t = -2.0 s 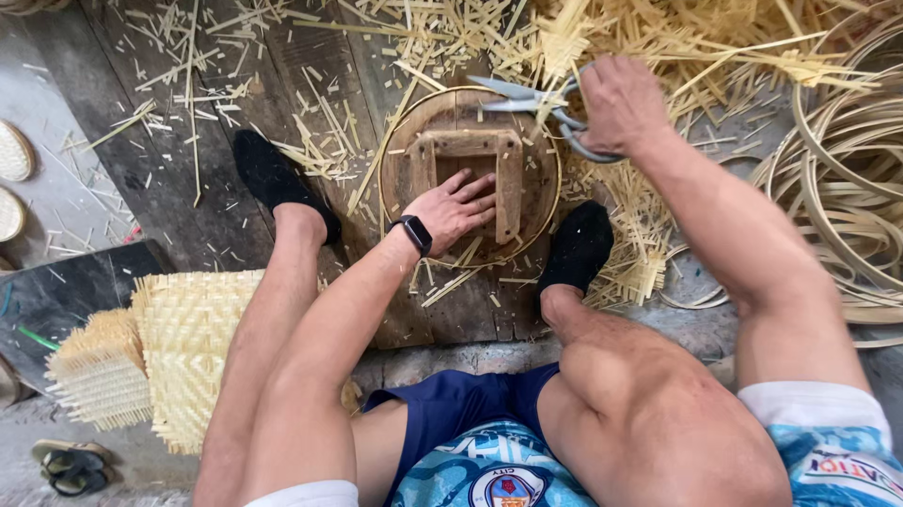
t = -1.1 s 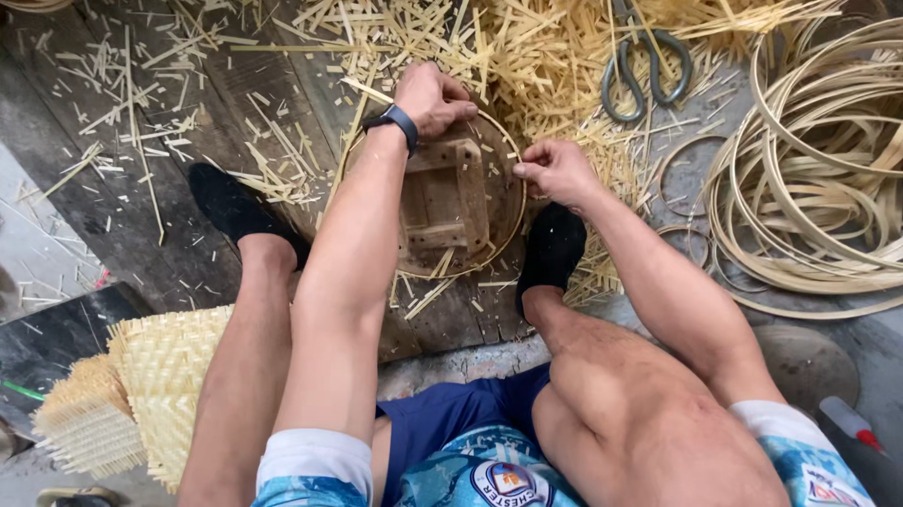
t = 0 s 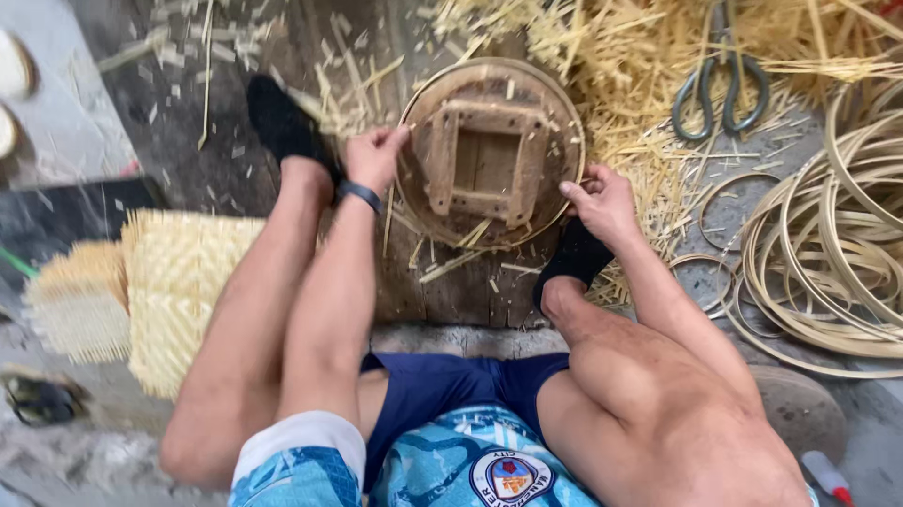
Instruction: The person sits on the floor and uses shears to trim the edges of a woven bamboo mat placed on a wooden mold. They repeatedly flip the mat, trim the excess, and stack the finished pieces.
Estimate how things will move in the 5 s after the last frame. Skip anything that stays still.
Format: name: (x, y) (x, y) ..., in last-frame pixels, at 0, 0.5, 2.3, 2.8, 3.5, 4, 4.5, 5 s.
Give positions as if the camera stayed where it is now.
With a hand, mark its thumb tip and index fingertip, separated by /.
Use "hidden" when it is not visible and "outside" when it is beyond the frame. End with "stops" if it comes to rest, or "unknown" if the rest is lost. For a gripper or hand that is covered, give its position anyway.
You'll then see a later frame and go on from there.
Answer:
round wooden mold: (490, 155) (508, 128) (599, 190) (515, 105) (448, 141) stops
round woven bamboo tray with rim: (490, 152) (509, 127) hidden hidden hidden hidden hidden hidden
woven bamboo mat: (190, 293) (190, 293) (190, 293) (176, 340) (163, 365) outside (294, 214) (475, 104)
left hand: (406, 137)/(397, 140) (433, 191)/(448, 204) unknown
right hand: (564, 187)/(571, 178) (579, 172)/(586, 163) (691, 195)/(636, 158) (616, 112)/(571, 95) (554, 212)/(543, 212) (561, 202)/(550, 204) (579, 183)/(563, 187) (591, 115)/(602, 110)

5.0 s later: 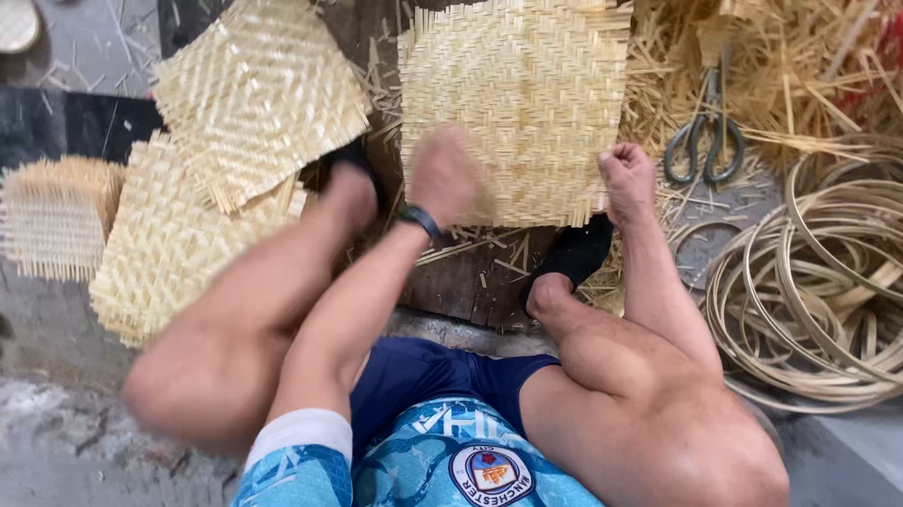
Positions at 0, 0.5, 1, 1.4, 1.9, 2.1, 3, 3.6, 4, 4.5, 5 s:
woven bamboo mat: (514, 113) (517, 121) (556, 101) (524, 121) (516, 126) (512, 138) stops
thin bamboo hoop: hidden hidden hidden hidden outside outside (608, 313) (635, 252) (604, 186) (533, 105) (515, 196)
left hand: (472, 166)/(463, 143) (433, 129)/(416, 131) (491, 179)/(486, 184) (437, 134)/(426, 124) (431, 134)/(401, 108) (432, 118)/(385, 79) (562, 140)/(558, 233) (509, 122)/(540, 170) (391, 75)/(417, 124) (352, 70)/(394, 68) (405, 109)/(434, 110)
right hand: (600, 153)/(610, 151) (523, 180)/(540, 133) (510, 185)/(516, 136) (531, 183)/(543, 136) (830, 309)/(835, 302) (888, 349)/(881, 344) (555, 229)/(588, 207) (799, 131)/(760, 128) outside/(819, 208) (679, 130)/(671, 113) (640, 103)/(610, 122)

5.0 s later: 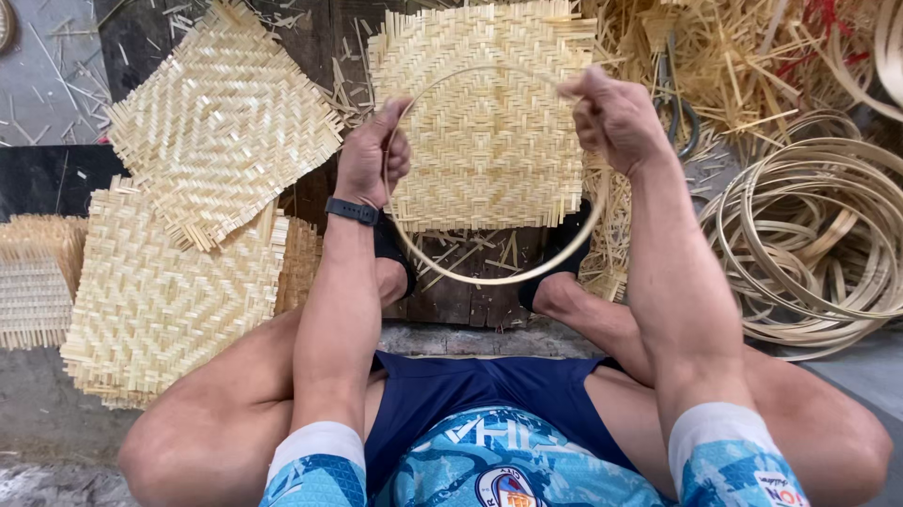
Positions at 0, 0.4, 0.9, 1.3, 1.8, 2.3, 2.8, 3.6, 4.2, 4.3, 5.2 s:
woven bamboo mat: (483, 117) (483, 117) (483, 117) (483, 117) (483, 117) (483, 117) (483, 117) (488, 115) (487, 123) (489, 125) (486, 137)
thin bamboo hoop: (494, 173) (493, 160) (471, 116) (476, 129) (482, 118) (486, 131) (478, 148) (489, 132) (492, 131) (493, 132) (488, 140)
left hand: (380, 103)/(406, 104) (378, 110)/(373, 149) (367, 128)/(366, 108) (384, 138)/(380, 126) (393, 133)/(386, 122) (397, 141)/(388, 133) (397, 127)/(385, 114) (481, 19)/(484, 15) (483, 7)/(476, 26) (482, 2)/(473, 25) (470, 1)/(467, 6)
right hand: (593, 69)/(569, 92) (588, 55)/(603, 97) (565, 110)/(573, 94) (565, 121)/(568, 109) (570, 113)/(575, 106) (570, 118)/(578, 110) (557, 133)/(569, 122) (445, 211)/(438, 167) (497, 17)/(497, 22) (498, 18)/(499, 25) (515, 11)/(516, 2)

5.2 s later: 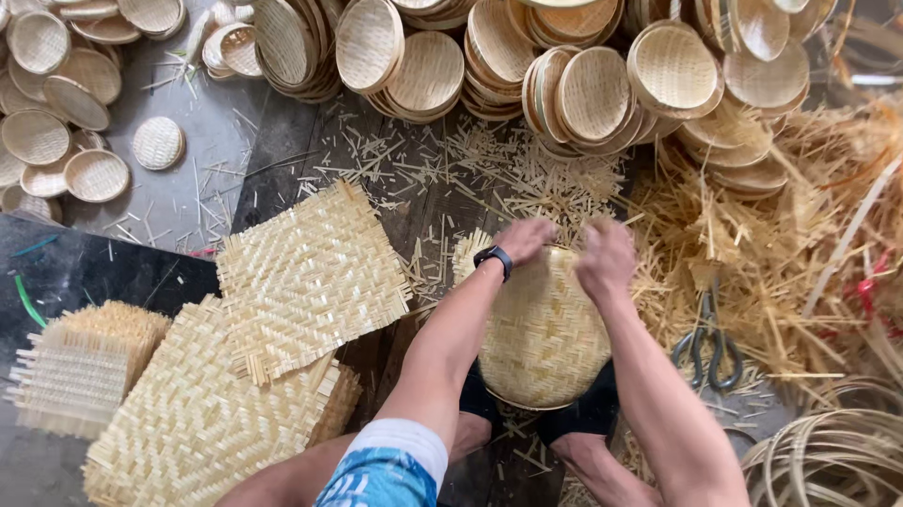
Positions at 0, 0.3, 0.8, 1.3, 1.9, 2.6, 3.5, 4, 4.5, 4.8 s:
large metal shears: (707, 341) (707, 341) (707, 341) (707, 341) (707, 341) (707, 341) (686, 355) (659, 458) (641, 390) (643, 380)
round wooden mold: hidden hidden hidden hidden hidden (550, 338) (543, 358) (544, 339) stops
woven bamboo mat: (543, 327) (538, 328) (540, 329) (544, 324) (538, 331) (551, 335) (545, 355) (545, 337) stops
thin bamboo hoop: (543, 328) (540, 329) (539, 330) (543, 327) (537, 333) (551, 337) (544, 358) (544, 339) stops
left hand: (553, 225)/(548, 223) (485, 244)/(482, 249) (483, 247)/(476, 264) (474, 310)/(456, 298) (439, 291)/(454, 305) (528, 343)/(487, 318) (586, 364)/(538, 318) (582, 376)/(575, 327) (577, 379)/(577, 329) (571, 386)/(582, 334)
right hand: (590, 244)/(591, 235) (507, 240)/(532, 247) (527, 246)/(549, 232) (759, 449)/(762, 435) (642, 347)/(608, 338) (578, 343)/(597, 306) (671, 386)/(696, 376) (639, 454)/(657, 458) (638, 403)/(656, 406) (640, 390)/(657, 397)

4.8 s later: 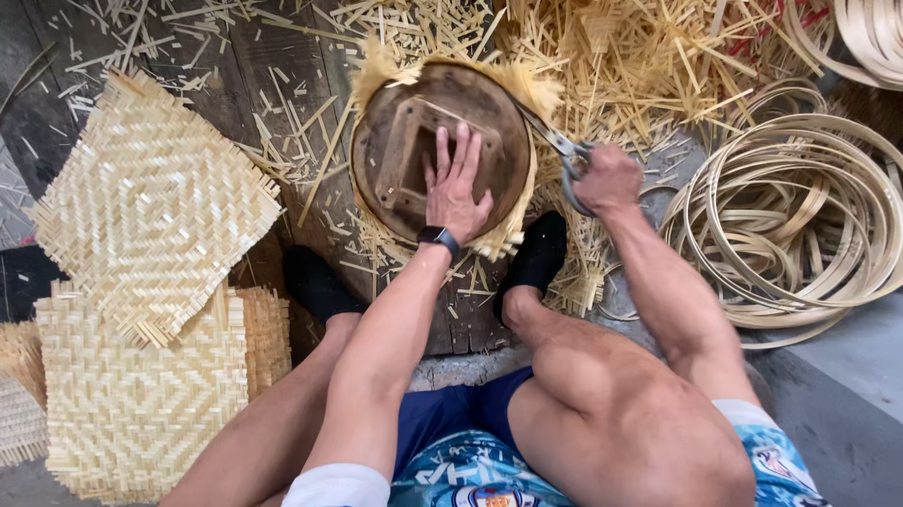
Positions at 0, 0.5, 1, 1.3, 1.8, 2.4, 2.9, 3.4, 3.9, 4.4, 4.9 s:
large metal shears: (567, 149) (570, 139) (542, 115) (563, 125) (554, 121) (526, 110) (520, 108) (525, 115) (529, 114) (519, 107) (523, 123)
round wooden mold: (442, 155) (447, 155) (449, 159) (442, 162) (441, 164) (440, 170) (437, 171) (423, 169) stops
woven bamboo mat: (442, 152) (449, 154) (456, 157) (449, 160) (447, 162) (446, 168) (443, 169) (428, 167) stops
left hand: (488, 192)/(476, 130) (479, 208)/(490, 146) (469, 219)/(492, 168) (482, 212)/(469, 159) (487, 206)/(460, 144) (477, 228)/(465, 159) (455, 237)/(466, 169) (485, 171)/(418, 126) (482, 197)/(449, 127) (470, 220)/(469, 145) (488, 158)/(421, 144)
right hand: (568, 161)/(588, 160) (571, 147)/(592, 140) (551, 130)/(587, 143) (563, 138)/(598, 149) (559, 133)/(591, 132) (551, 123)/(565, 105) (539, 121)/(560, 103) (533, 130)/(560, 112) (536, 121)/(557, 109) (530, 122)/(552, 106) (546, 134)/(556, 139)

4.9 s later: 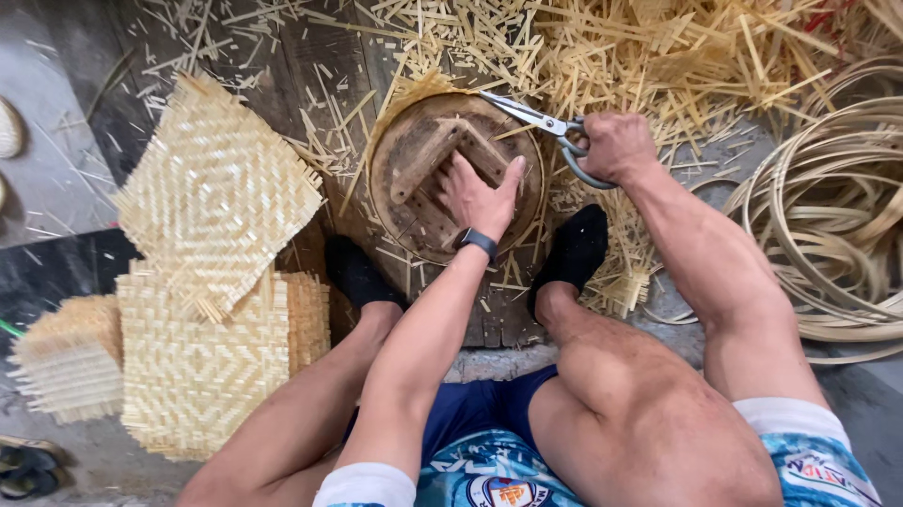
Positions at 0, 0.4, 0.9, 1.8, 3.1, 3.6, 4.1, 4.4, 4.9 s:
large metal shears: (560, 130) (554, 146) (554, 131) (546, 118) (644, 91) (673, 87) stops
round wooden mold: (457, 176) (455, 176) (462, 174) (468, 171) (469, 182) (479, 180) stops
woven bamboo mat: (457, 176) (455, 176) (462, 174) (469, 171) (469, 182) (484, 184) (478, 181) (473, 180) (483, 175)
thin bamboo hoop: (457, 176) (455, 176) (462, 174) (469, 171) (469, 182) (484, 184) (478, 181) (473, 180) (483, 175)
left hand: (518, 168)/(452, 152) (523, 164)/(455, 147) (529, 193)/(478, 154) (517, 230)/(497, 167) (486, 241)/(492, 211) (519, 94)/(506, 99) (494, 73)/(492, 85) (410, 136)/(405, 135) (405, 173)/(399, 180)
right hand: (586, 140)/(597, 145) (572, 161)/(597, 145) (582, 148)/(601, 135) (575, 114)/(600, 113) (644, 110)/(669, 113) (555, 168)/(560, 167) (552, 152)/(561, 145) (659, 93)/(681, 71) (560, 201)/(565, 184)

